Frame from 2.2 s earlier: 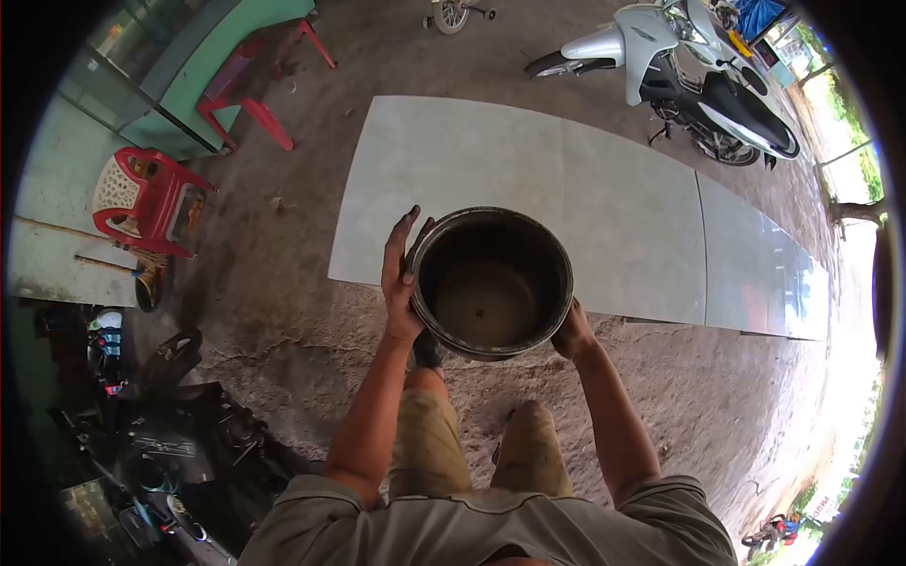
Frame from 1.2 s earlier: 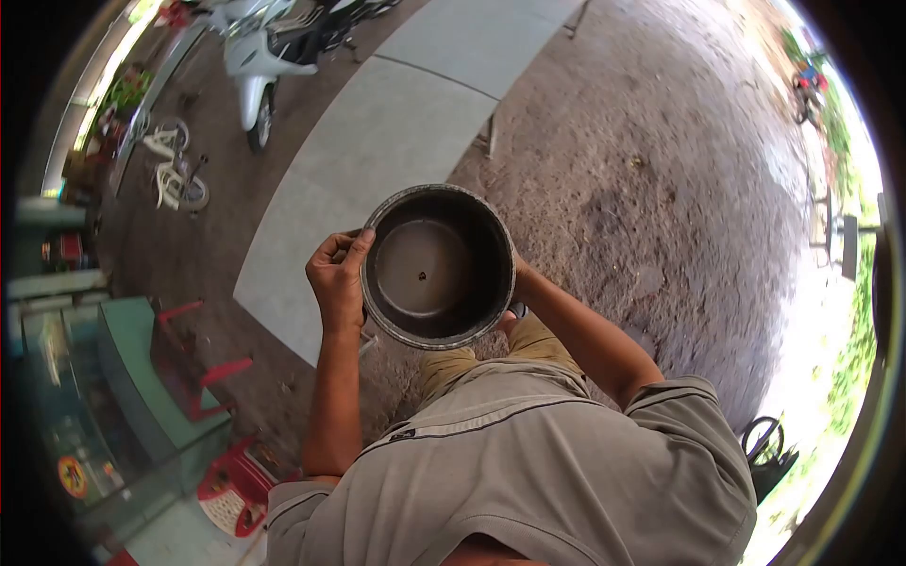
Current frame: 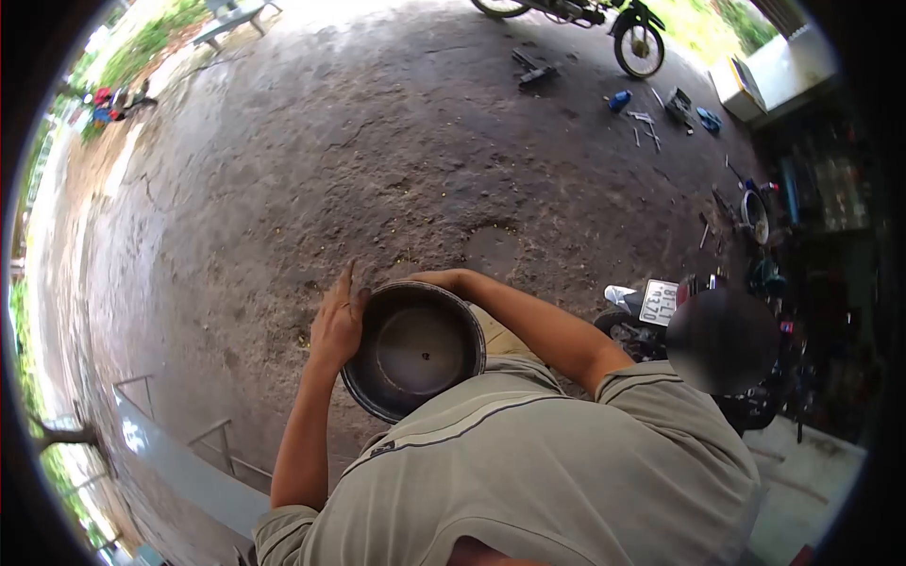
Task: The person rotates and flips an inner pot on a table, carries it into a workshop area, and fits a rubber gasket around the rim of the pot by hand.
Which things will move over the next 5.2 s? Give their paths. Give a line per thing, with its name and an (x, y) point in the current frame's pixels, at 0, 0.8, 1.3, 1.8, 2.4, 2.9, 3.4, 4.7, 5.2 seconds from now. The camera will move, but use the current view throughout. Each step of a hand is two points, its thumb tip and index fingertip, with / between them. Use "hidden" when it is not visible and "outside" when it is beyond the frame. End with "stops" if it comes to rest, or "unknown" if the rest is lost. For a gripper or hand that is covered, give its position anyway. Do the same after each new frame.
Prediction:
dark metal inner pot: (412, 351) (567, 106) (648, 76) (707, 81) (756, 99) (774, 118) (787, 126) (795, 123) (800, 131)
left hand: (370, 293)/(356, 270) (643, 98)/(653, 87) (629, 39)/(632, 58) (696, 60)/(697, 67) (747, 83)/(748, 92) (763, 106)/(764, 114) (777, 114)/(778, 122) (794, 116)/(793, 123) (797, 123)/(799, 127)
right hand: (398, 294)/(384, 296) (589, 81)/(575, 83) (668, 78)/(659, 75) (727, 97)/(722, 97) (777, 115)/(772, 116) (789, 127)/(790, 134) (799, 132)/(799, 139) (804, 132)/(800, 131) (806, 145)/(803, 145)

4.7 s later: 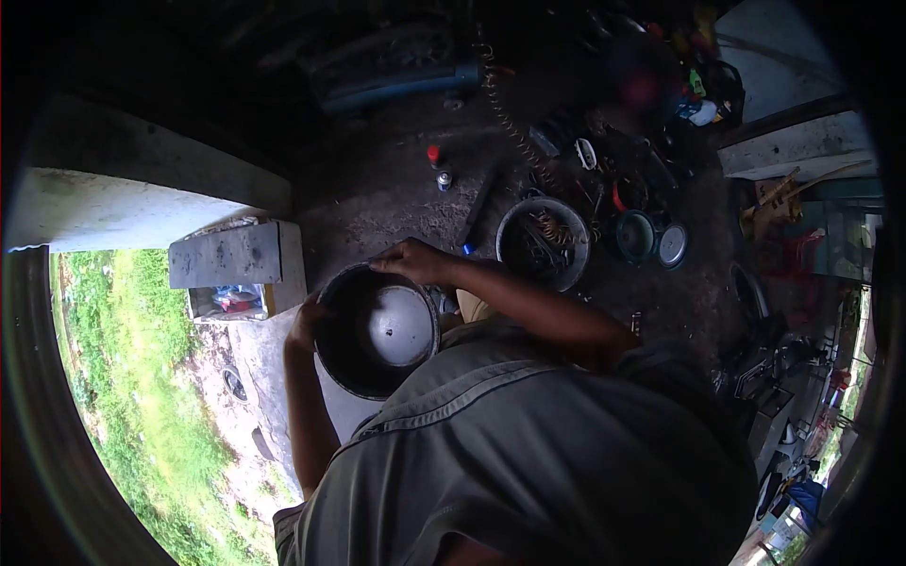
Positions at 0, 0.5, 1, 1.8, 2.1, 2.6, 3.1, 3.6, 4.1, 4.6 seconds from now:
dark metal inner pot: (377, 330) (338, 224) (311, 110) (283, 22) (280, 6) outside outside (287, 3) (284, 6) (293, 8)
left hand: (328, 310)/(346, 287) (302, 233)/(307, 209) (294, 92)/(310, 92) outside/(298, 2) outside outside outside outside (285, 14)/(294, 17) (312, 4)/(318, 10)
right hand: (375, 270)/(371, 269) (382, 190)/(376, 185) (347, 63)/(343, 69) outside/(318, 5) outside/(323, 5) outside outside outside outside outside

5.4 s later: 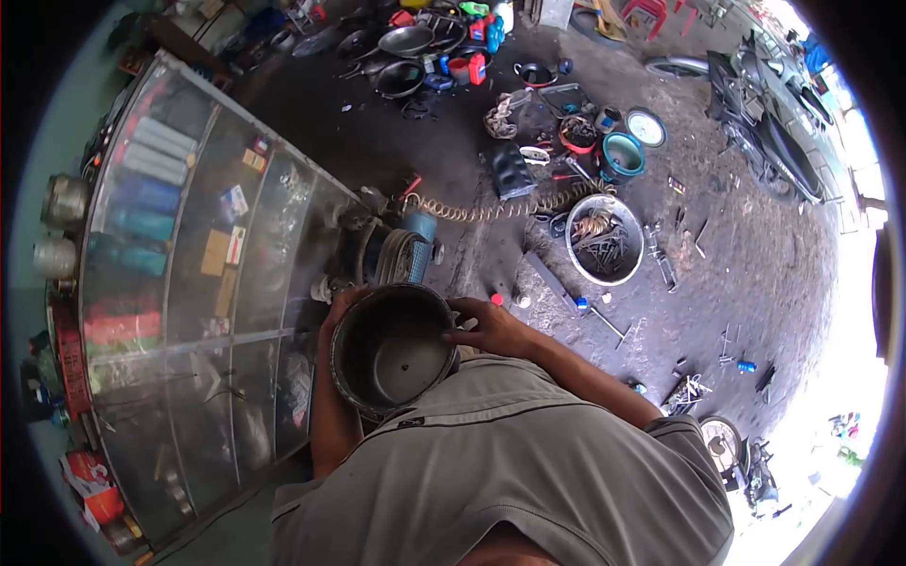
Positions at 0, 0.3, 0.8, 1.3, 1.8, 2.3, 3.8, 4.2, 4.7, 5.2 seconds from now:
dark metal inner pot: (395, 348) (404, 297) (421, 183) (442, 118) (498, 67) (518, 37) (313, 19) (280, 14) (242, 35) (196, 44)
left hand: (357, 293)/(375, 291) (386, 245)/(400, 248) (416, 141)/(428, 148) (452, 79)/(464, 90) (504, 46)/(510, 56) (523, 19)/(526, 28) (297, 34)/(295, 41) (268, 28)/(269, 35) (244, 53)/(244, 56) (189, 54)/(183, 55)
right hand: (445, 337)/(444, 308) (461, 284)/(457, 261) (467, 157)/(468, 165) (491, 120)/(489, 128) (550, 71)/(548, 77) (559, 55)/(559, 58) outside/(335, 2) outside (244, 15)/(250, 14) (211, 33)/(214, 32)

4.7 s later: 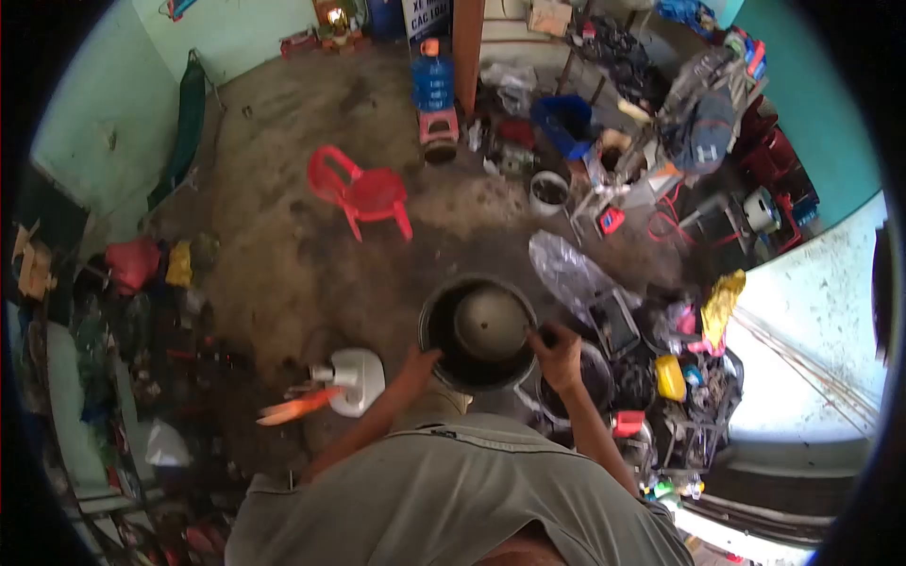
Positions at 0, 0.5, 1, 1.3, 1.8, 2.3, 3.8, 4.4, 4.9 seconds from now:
dark metal inner pot: (478, 333) (434, 117) (390, 57) (368, 41) (357, 9) outside (417, 7) (397, 20) (412, 34)
left hand: (439, 360)/(439, 347) (398, 126)/(395, 104) (363, 75)/(356, 67) (341, 42)/(341, 42) (338, 6)/(341, 5) outside outside (405, 12)/(414, 10) (419, 25)/(424, 24)
right hand: (528, 334)/(539, 338) (474, 141)/(481, 145) (425, 58)/(424, 58) (408, 21)/(407, 22) outside outside outside outside outside

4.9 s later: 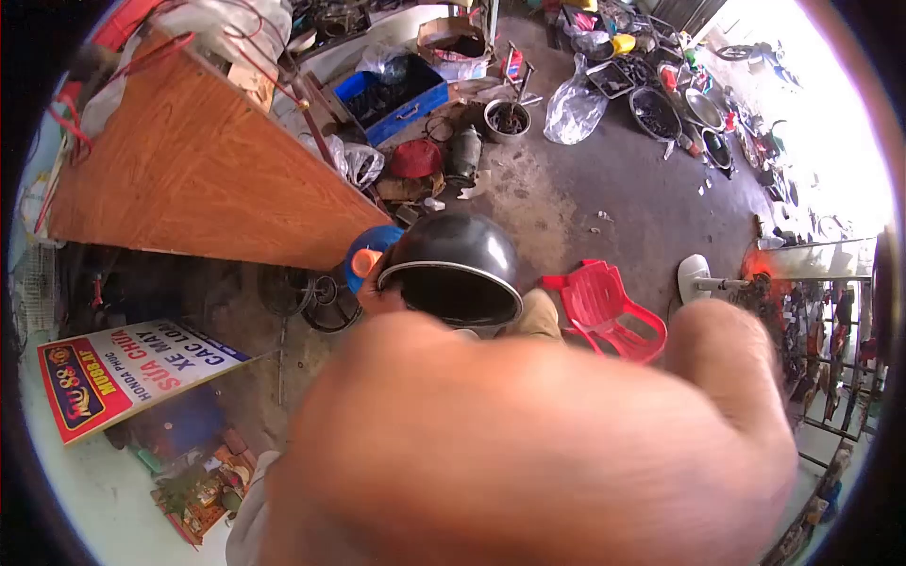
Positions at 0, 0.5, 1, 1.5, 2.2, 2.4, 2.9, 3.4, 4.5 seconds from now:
dark metal inner pot: (450, 270) (484, 197) (572, 115) (505, 100) (474, 109) (482, 115) (481, 101) (485, 109) (464, 82)
dark greasy engine part: hidden hidden (340, 10) (340, 10) (340, 10) (331, 20) outside outside outside
left hand: (396, 268)/(395, 254) (441, 211)/(429, 186) (534, 134)/(522, 112) (479, 117)/(465, 111) (474, 125)/(458, 134) (487, 134)/(472, 139) (487, 118)/(474, 122) (495, 126)/(480, 128) (449, 101)/(431, 108)
right hand: (672, 405)/(697, 368) (640, 97)/(651, 89) (620, 120)/(608, 101) (546, 47)/(533, 38) (338, 28)/(332, 3) (336, 34)/(328, 12) outside (348, 2)/outside outside

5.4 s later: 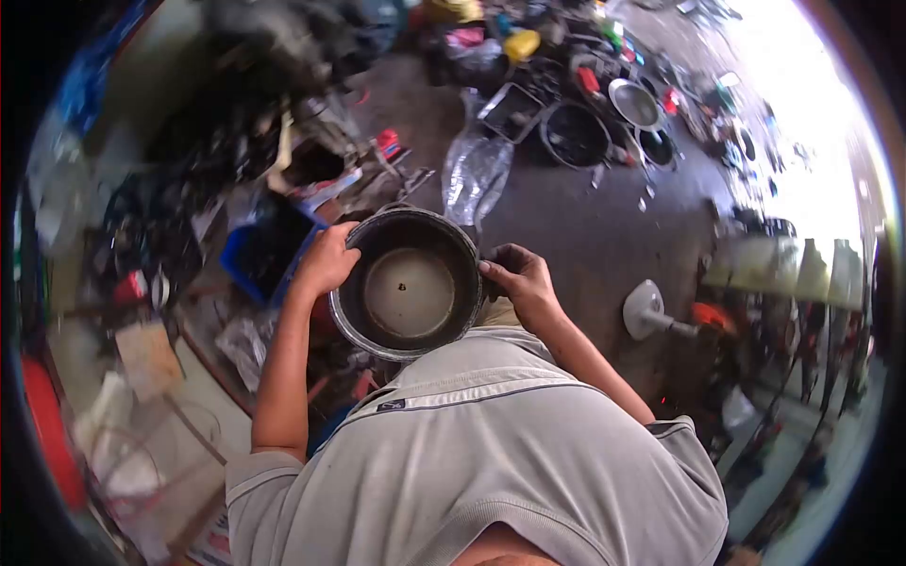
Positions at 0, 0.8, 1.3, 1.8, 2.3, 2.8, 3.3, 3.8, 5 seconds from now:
dark metal inner pot: (406, 283) (673, 232) (726, 202) (762, 178) (783, 171) (780, 144) (778, 114) (774, 94) (775, 88)
curved metal lever: hidden (712, 221) (749, 196) (774, 172) (790, 165) (788, 145) (782, 111) (774, 76) (760, 53)
left hand: (355, 250)/(364, 230) (670, 187)/(672, 186) (724, 173)/(725, 178) (763, 158)/(761, 163) (781, 153)/(779, 157) (773, 127)/(772, 129) (772, 99)/(771, 101) (767, 79)/(766, 79) (769, 76)/(765, 72)
right hand: (483, 264)/(485, 265) (708, 245)/(702, 250) (747, 210)/(743, 213) (775, 186)/(772, 189) (792, 175)/(789, 177) (790, 152)/(789, 156) (786, 118)/(784, 121) (779, 88)/(777, 89) (766, 66)/(764, 65)

